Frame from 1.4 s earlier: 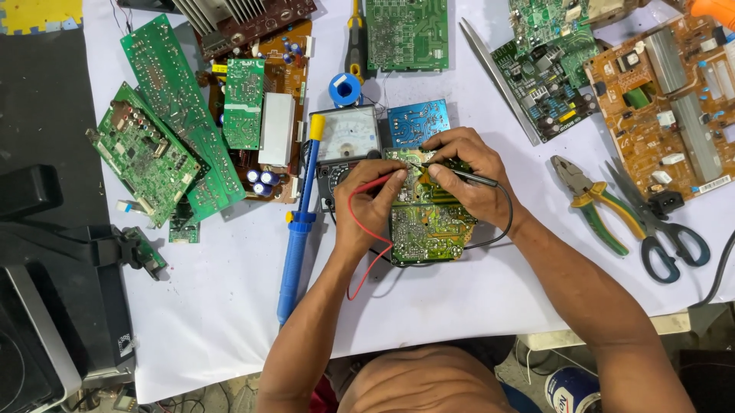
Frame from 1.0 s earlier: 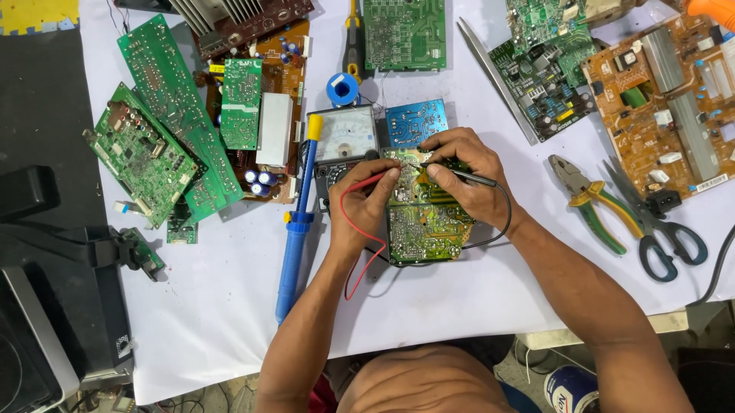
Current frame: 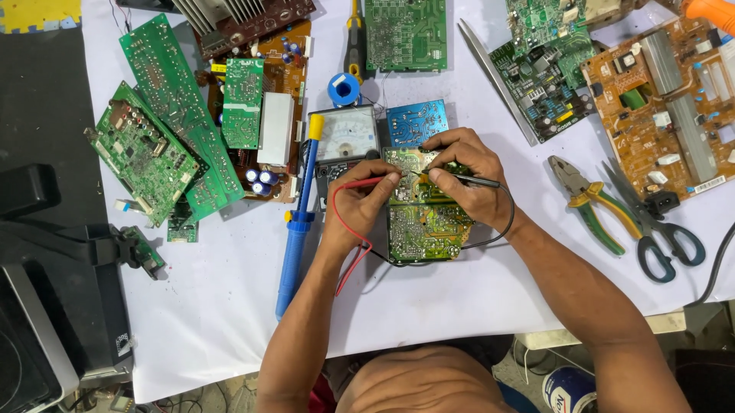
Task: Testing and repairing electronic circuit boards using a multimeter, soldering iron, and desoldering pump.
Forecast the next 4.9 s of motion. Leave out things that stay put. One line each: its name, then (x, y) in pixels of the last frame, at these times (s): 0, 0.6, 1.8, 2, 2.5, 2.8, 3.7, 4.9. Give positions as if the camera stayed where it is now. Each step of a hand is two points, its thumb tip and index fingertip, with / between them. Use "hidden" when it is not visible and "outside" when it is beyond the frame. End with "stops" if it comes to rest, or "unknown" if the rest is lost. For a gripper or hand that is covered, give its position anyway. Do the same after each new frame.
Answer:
black multimeter probe: (466, 179) (462, 179) (461, 181) (463, 179) (464, 178) (462, 177) (460, 179) (481, 171)
right hand: (432, 168)/(430, 169) (428, 173)/(425, 170) (429, 172)/(424, 170) (432, 168)/(428, 167) (432, 167)/(429, 168) (429, 168)/(427, 166) (427, 166)/(425, 166) (440, 159)/(444, 164)

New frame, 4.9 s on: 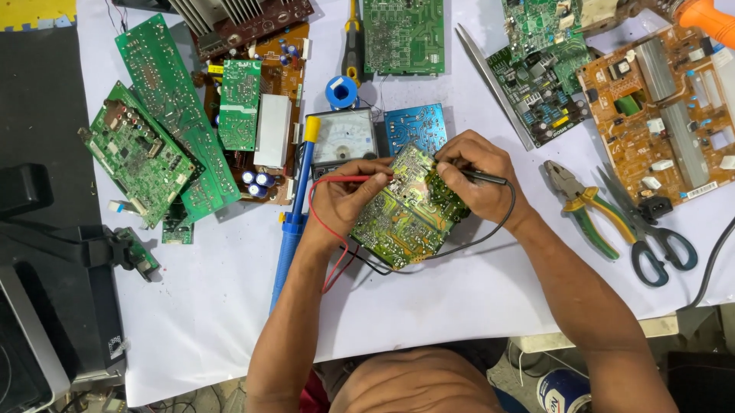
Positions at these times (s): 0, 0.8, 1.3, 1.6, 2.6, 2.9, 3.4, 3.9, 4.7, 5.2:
yellow-green circuit board: (411, 208) (409, 199) (404, 184) (419, 194) (412, 213) (399, 261) (409, 232) (436, 247) (445, 252) (449, 227)
red multimeter probe: (350, 178) (337, 157) (330, 136) (373, 170) (407, 200) (401, 249) (407, 213) (410, 229) (336, 221) (310, 239)
black multimeter probe: (478, 176) (497, 178) (497, 182) (503, 183) (487, 207) (483, 263) (490, 225) (515, 245) (535, 253) (543, 249)
left hand: (389, 177)/(393, 172) (371, 150)/(379, 147) (355, 119)/(363, 118) (398, 155)/(396, 145) (432, 196)/(428, 186) (425, 246)/(421, 239) (431, 209)/(427, 207) (435, 227)/(430, 224) (367, 216)/(376, 225) (318, 230)/(338, 232)
right hand: (437, 163)/(441, 168) (456, 162)/(452, 164) (463, 163)/(460, 168) (462, 167)/(465, 170) (452, 187)/(451, 188) (446, 247)/(445, 242) (454, 211)/(445, 202) (486, 228)/(477, 223) (505, 237)/(493, 236) (510, 228)/(504, 220)

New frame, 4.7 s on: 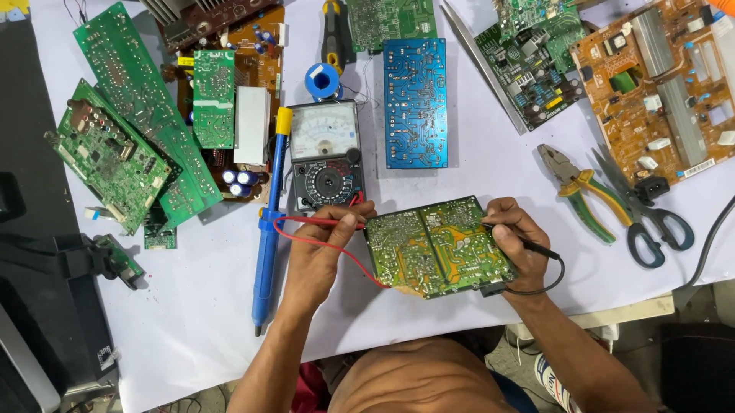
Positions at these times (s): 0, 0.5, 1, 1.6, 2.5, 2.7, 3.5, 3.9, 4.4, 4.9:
yellow-green circuit board: (436, 248) (440, 222) (414, 213) stops
red multimeter probe: (322, 221) (294, 243) (377, 278) (421, 210) (424, 214) stops
black multimeter probe: (528, 244) (536, 240) (481, 221) (487, 212) (490, 218) stops
left hand: (353, 216)/(364, 223) (302, 233)/(323, 233) (409, 254)/(410, 240) (445, 204)/(444, 194) stops
right hand: (497, 229)/(485, 228) (501, 220)/(496, 212) (450, 208)/(448, 196) (459, 200)/(464, 184) (465, 204)/(468, 195) (463, 208)/(467, 198) (463, 208)/(467, 197) (468, 214)/(468, 199) (465, 208)/(464, 195) (465, 208)/(464, 196)

